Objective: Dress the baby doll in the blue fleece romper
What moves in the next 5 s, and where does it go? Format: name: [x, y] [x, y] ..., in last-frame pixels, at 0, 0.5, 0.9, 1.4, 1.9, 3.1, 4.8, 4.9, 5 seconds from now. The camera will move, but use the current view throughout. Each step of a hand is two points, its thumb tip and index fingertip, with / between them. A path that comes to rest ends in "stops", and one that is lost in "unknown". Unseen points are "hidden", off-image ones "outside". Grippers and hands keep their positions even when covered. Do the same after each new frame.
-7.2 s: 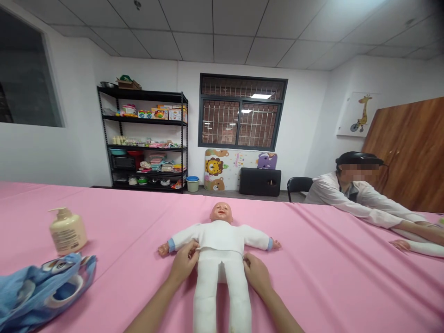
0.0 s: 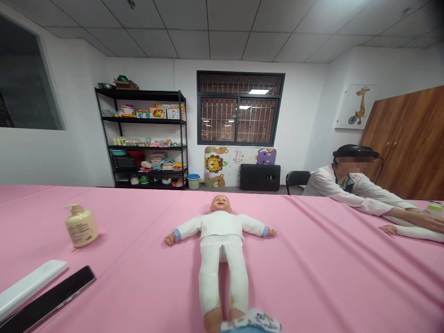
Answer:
blue fleece romper: hidden hidden [214, 297] [222, 270] [215, 272] [222, 263] [217, 284] [218, 282] [218, 276]

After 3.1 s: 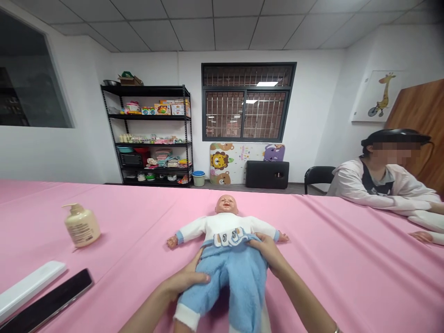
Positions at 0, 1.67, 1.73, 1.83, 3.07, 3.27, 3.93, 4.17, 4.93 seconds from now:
blue fleece romper: [229, 276] [223, 306] [225, 302] [224, 294] [229, 285] [227, 279] [227, 281] [226, 282] [229, 277]
left hand: [212, 277]/[217, 246] [220, 310]/[219, 301] [219, 296]/[217, 288] [220, 273]/[217, 272] [231, 243]/[234, 246] [230, 237]/[228, 224] [210, 241]/[213, 239] [211, 244]/[213, 242] [209, 235]/[210, 238]
right hand: [247, 240]/[244, 241] [220, 271]/[233, 230] [218, 272]/[228, 232] [223, 260]/[220, 238] [251, 250]/[250, 255] [252, 246]/[249, 249] [247, 250]/[245, 252] [243, 255]/[241, 249] [242, 241]/[240, 239]

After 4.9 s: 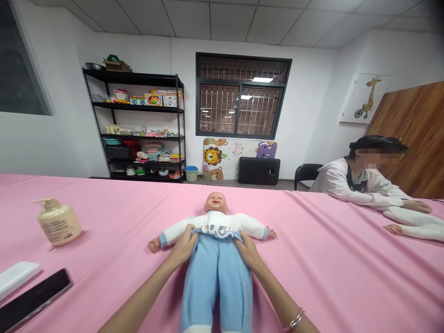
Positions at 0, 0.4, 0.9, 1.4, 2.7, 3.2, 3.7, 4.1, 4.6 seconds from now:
baby doll in white top: [217, 235] [217, 235] [218, 231] [218, 247] stops
blue fleece romper: [218, 273] [221, 275] [222, 264] [221, 283] [217, 285] [225, 279] [221, 284] [219, 286] [218, 283]
left hand: [199, 232]/[199, 235] [202, 245]/[203, 246] [201, 234]/[207, 230] unknown
right hand: [232, 237]/[230, 235] [238, 239]/[238, 242] unknown

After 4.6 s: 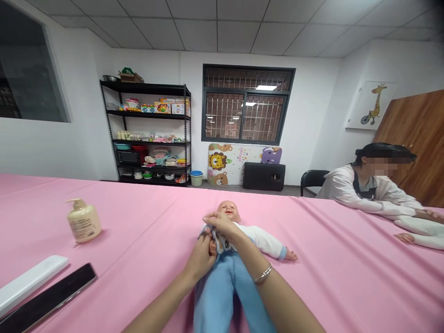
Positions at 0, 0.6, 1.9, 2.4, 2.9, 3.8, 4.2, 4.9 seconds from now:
left hand: [213, 247]/[218, 237] [175, 229]/[171, 228] [206, 230]/[209, 224] [249, 233]/[254, 221] [251, 237]/[255, 222] [247, 241]/[246, 222] [251, 248]/[256, 235] [261, 258]/[256, 251]
right hand: [202, 218]/[204, 220] [224, 211]/[228, 207] [259, 244]/[262, 245] [267, 245]/[268, 234] [270, 226]/[297, 219] [261, 252]/[248, 226] [252, 249]/[243, 236] [259, 232]/[257, 241]

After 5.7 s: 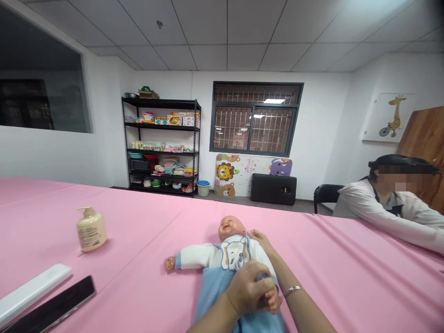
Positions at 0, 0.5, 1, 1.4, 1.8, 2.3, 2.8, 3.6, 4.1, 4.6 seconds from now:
blue fleece romper: [238, 307] [236, 302] [239, 304] [243, 302] [244, 304] [233, 302] [235, 301] [233, 298] stops

